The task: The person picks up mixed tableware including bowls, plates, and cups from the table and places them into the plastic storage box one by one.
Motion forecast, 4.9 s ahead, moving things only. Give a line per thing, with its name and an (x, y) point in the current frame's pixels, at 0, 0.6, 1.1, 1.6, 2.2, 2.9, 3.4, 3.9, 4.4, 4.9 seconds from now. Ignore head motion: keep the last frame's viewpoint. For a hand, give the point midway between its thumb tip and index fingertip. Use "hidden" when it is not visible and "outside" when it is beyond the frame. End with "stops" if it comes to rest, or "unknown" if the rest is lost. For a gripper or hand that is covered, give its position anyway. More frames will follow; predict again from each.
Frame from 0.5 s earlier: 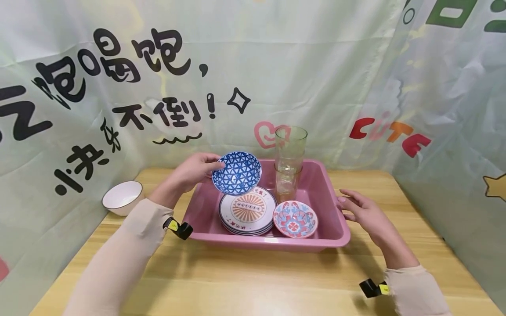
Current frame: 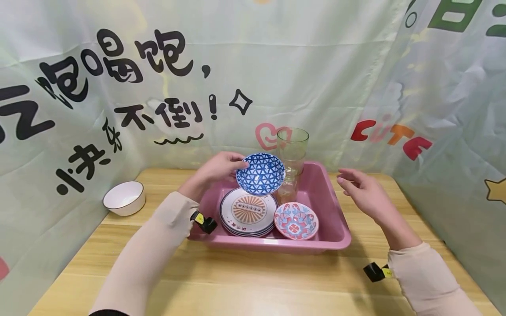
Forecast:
blue patterned bowl: (261, 174) (280, 179) (290, 188) (293, 200) (293, 212) (295, 218) stops
left hand: (254, 167) (275, 169) (284, 179) (287, 192) (284, 205) (287, 209) (286, 209) (286, 208) (284, 206) (278, 199)
right hand: (342, 174) (311, 170) (307, 182) (311, 196) (311, 207) (313, 210) (313, 211) unknown

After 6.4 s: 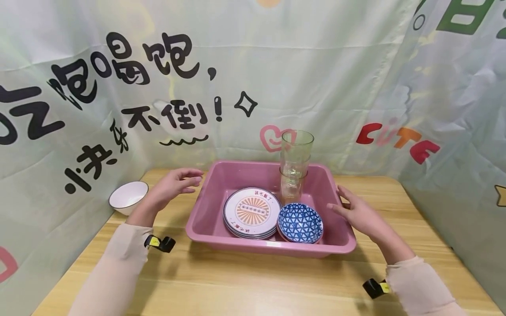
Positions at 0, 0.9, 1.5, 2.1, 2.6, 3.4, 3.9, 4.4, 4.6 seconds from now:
white bowl with dark rim: (128, 197) (128, 197) (128, 197) (133, 197) (132, 197) (141, 198) (146, 200) (154, 200) (158, 199)
left hand: (205, 177) (168, 185) (138, 186) (118, 199) (125, 207) (128, 209) (131, 211) (138, 208) (143, 206)

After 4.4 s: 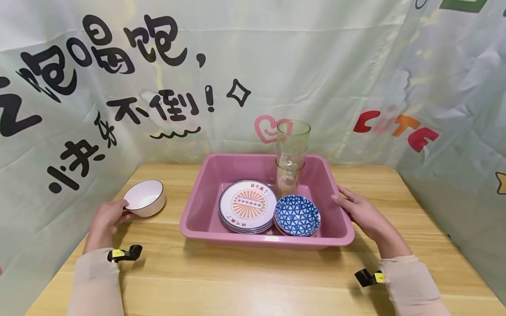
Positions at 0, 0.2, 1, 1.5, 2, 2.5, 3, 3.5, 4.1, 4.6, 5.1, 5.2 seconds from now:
white bowl with dark rim: (145, 198) (148, 197) (158, 188) (162, 177) (179, 167) (206, 167) (236, 167) (264, 172) (286, 178) (294, 190) (298, 198) (298, 200)
left hand: (130, 206) (135, 203) (145, 193) (149, 177) (167, 166) (196, 161) (225, 160) (251, 165) (276, 169) (286, 176) (291, 186) (292, 188)
right hand: (338, 191) (339, 191) (339, 192) (341, 193) (342, 195) (348, 192) (340, 172) (317, 163) (306, 173) (317, 189) (322, 197) (321, 197)

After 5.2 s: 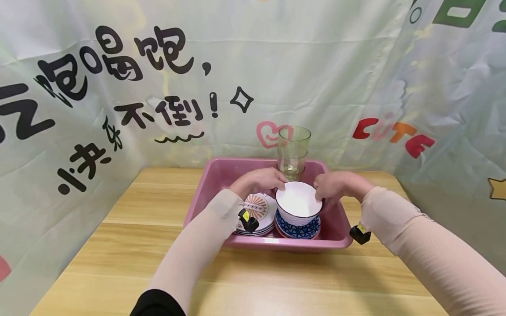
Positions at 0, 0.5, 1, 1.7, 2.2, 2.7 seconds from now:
white bowl with dark rim: (299, 203) (298, 212) stops
left hand: (292, 191) (292, 200) (293, 204) (288, 194) (268, 187) (242, 178)
right hand: (321, 200) (321, 209) (321, 213) (321, 202) (323, 193) (331, 187)

